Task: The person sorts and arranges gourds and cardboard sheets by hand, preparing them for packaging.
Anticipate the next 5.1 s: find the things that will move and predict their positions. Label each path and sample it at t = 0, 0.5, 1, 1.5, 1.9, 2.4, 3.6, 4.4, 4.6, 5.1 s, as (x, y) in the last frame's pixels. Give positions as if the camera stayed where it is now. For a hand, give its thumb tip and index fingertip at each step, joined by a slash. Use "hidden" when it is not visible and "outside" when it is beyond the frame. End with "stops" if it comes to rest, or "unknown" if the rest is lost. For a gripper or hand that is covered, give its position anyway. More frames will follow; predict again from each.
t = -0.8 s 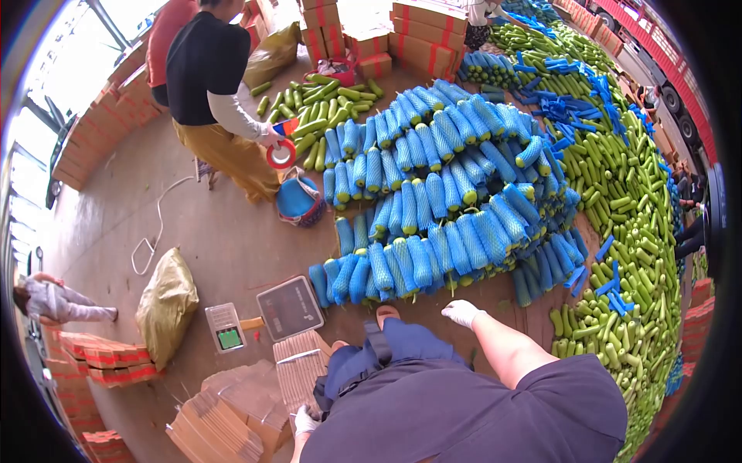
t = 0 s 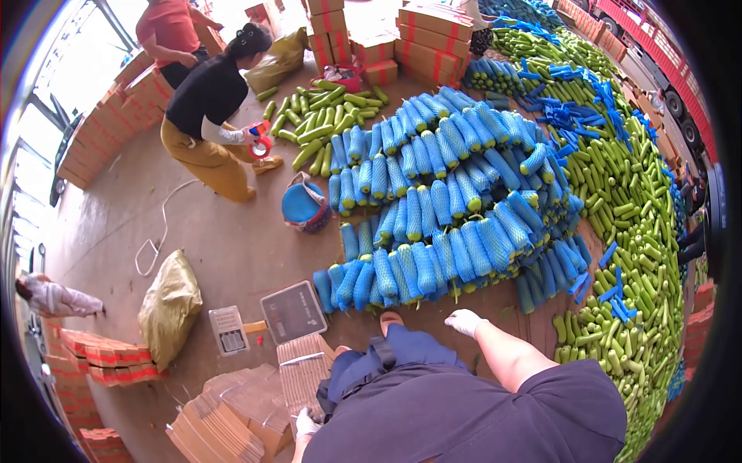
strapped bundle of flat cardboard sheets: (305, 373) (307, 383) (305, 386) (268, 390) (228, 373) (185, 339) (200, 327) (187, 282) (189, 259) (223, 211)
left hand: (305, 406)/(308, 409) (305, 407)/(308, 412) (289, 414)/(294, 411) (254, 419)/(261, 415) (193, 386)/(201, 383) (158, 355)/(165, 354) (151, 350)/(158, 345) (143, 285)/(151, 285) (152, 251)/(160, 253) (200, 212)/(205, 215)
right hand: (445, 323)/(449, 322) (448, 321)/(450, 320) (451, 317)/(452, 318) (458, 311)/(459, 312) (408, 297)/(411, 297) (295, 335)/(305, 332) (382, 339)/(385, 340) (370, 340)/(373, 344) (336, 327)/(340, 330) (286, 335)/(295, 338)

